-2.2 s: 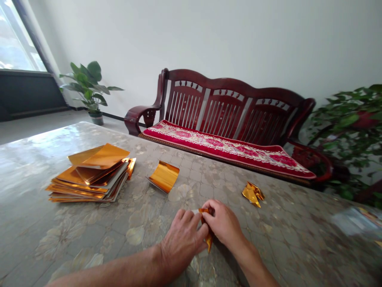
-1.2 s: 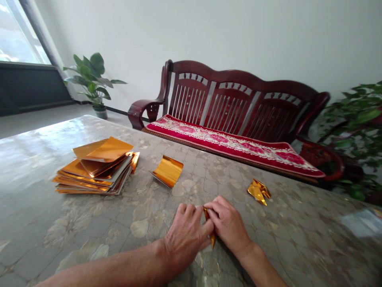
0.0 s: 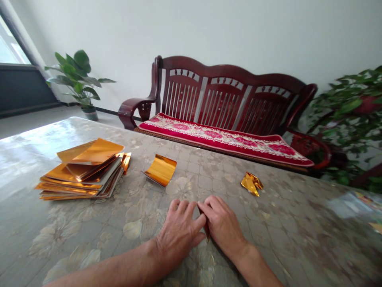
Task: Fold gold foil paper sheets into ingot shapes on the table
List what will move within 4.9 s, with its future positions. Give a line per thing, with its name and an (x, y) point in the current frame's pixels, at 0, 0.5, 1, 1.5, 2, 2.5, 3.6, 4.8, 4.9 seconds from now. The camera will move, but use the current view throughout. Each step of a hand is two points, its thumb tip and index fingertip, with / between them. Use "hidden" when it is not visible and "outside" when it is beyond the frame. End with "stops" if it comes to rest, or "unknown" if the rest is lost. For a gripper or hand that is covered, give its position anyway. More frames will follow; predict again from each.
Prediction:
left hand: (200, 232)/(202, 219) (200, 230)/(202, 216) (201, 228)/(203, 211) (201, 229)/(204, 212) (201, 229)/(203, 211) (199, 227)/(204, 215) stops
right hand: (203, 211)/(199, 211) (204, 212)/(197, 209) (215, 213)/(201, 200) (209, 206)/(205, 199) (211, 206)/(208, 201) (212, 223)/(211, 214) (214, 227)/(209, 216) (216, 226)/(213, 220) (215, 227)/(212, 223)

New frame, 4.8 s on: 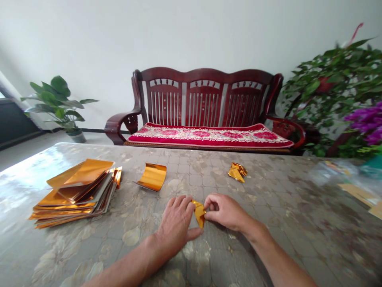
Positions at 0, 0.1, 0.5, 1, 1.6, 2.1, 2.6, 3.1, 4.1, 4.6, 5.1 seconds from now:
gold foil paper being folded into an ingot: (199, 213) (198, 213) (196, 218) (195, 218) (198, 209) (199, 204) (201, 200) (201, 202) (202, 198) (203, 201) (199, 202)
left hand: (198, 229)/(196, 211) (199, 230)/(196, 211) (178, 214)/(197, 208) (190, 210)/(196, 211) (184, 203)/(195, 205) (188, 202)/(198, 201) (195, 200)/(199, 202) (195, 198)/(199, 196) (193, 199)/(193, 203) (199, 198)/(196, 203) (196, 198)/(194, 206)
right hand: (208, 217)/(206, 211) (208, 217)/(204, 214) (211, 216)/(200, 220) (209, 216)/(204, 221) (203, 225)/(202, 215) (205, 217)/(202, 209) (208, 209)/(203, 210) (214, 202)/(210, 204) (210, 199)/(208, 204) (210, 198)/(208, 202) (203, 202)/(204, 203)

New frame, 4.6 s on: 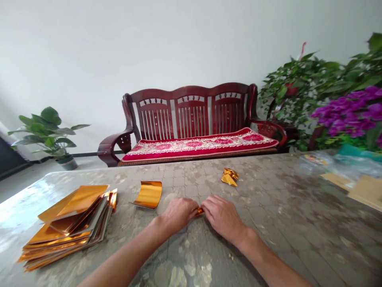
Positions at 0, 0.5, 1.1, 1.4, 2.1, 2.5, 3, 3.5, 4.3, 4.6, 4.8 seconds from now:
gold foil paper being folded into an ingot: (199, 211) (196, 213) (196, 213) (196, 217) (195, 222) (197, 225) (195, 225) (197, 221) (197, 222) stops
left hand: (196, 209)/(194, 215) (192, 210)/(192, 218) (194, 212)/(196, 213) (197, 210)/(197, 215) (202, 209)/(194, 218) (201, 209)/(195, 220) (198, 207)/(195, 218) (197, 209)/(197, 218) (197, 205)/(198, 212) (197, 204)/(193, 211) (196, 201)/(192, 210)
right hand: (206, 206)/(205, 211) (200, 212)/(201, 213) (203, 202)/(199, 196) (202, 202)/(197, 198) (198, 203)/(197, 208) (199, 205)/(199, 210) (199, 205)/(199, 210) (199, 205)/(201, 212) (198, 203)/(200, 207) (197, 207)/(199, 212) (196, 205)/(199, 212)

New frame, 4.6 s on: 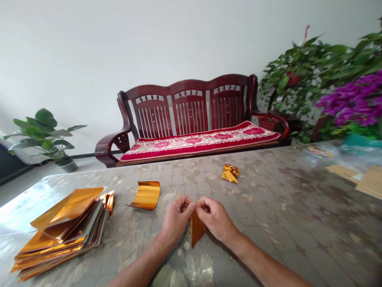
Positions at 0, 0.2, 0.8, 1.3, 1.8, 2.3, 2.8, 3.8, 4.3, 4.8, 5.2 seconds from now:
gold foil paper being folded into an ingot: (196, 226) (197, 226) (196, 225) (194, 208) (189, 198) (190, 204) (190, 207) (185, 219) (186, 225) (189, 230) (188, 224)
left hand: (196, 204)/(192, 211) (195, 202)/(191, 210) (192, 199)/(188, 209) (195, 199)/(190, 203) (192, 202)/(186, 201) (193, 205)/(193, 211) (194, 206)/(194, 211) (193, 203)/(190, 213) (194, 206)/(193, 214) (192, 214)/(194, 220) (196, 207)/(191, 213)
right hand: (196, 207)/(198, 212) (195, 205)/(198, 213) (195, 210)/(194, 213) (198, 201)/(195, 199) (199, 197)/(200, 201) (199, 205)/(199, 207) (196, 207)/(198, 208) (199, 210)/(193, 211) (198, 208)/(196, 209) (202, 214)/(202, 219) (200, 209)/(192, 204)

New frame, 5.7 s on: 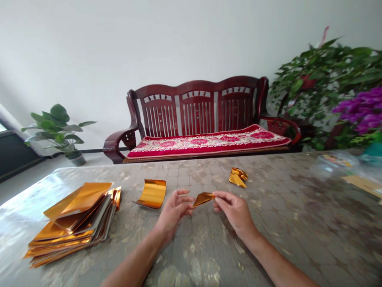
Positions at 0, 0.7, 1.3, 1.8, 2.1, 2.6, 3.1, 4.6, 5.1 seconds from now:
gold foil paper being folded into an ingot: (204, 199) (200, 201) (199, 204) (199, 202) (198, 205) (200, 201) (201, 201) (199, 210) (199, 215)
left hand: (192, 201)/(188, 193) (189, 203)/(192, 201) (190, 202)/(190, 202) (189, 199)/(187, 196) (188, 198)/(187, 195) (188, 200)/(186, 198) (191, 201)/(189, 200) (189, 209)/(194, 209) (193, 212)/(200, 213)
right hand: (214, 196)/(212, 194) (210, 203)/(207, 198) (214, 205)/(208, 204) (215, 206)/(207, 205) (213, 206)/(206, 206) (215, 204)/(212, 194) (213, 201)/(210, 193) (211, 211)/(202, 210) (208, 215)/(199, 216)

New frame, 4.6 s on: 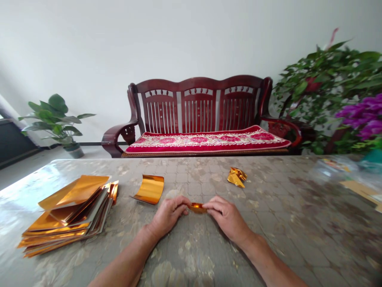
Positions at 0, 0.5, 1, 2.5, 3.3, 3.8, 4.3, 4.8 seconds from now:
left hand: (186, 206)/(192, 206) (190, 210)/(198, 210) (190, 208)/(196, 207) (195, 209)/(200, 207) (196, 210)/(201, 208) (197, 212)/(201, 214) (198, 213)/(201, 217) (196, 209)/(200, 212)

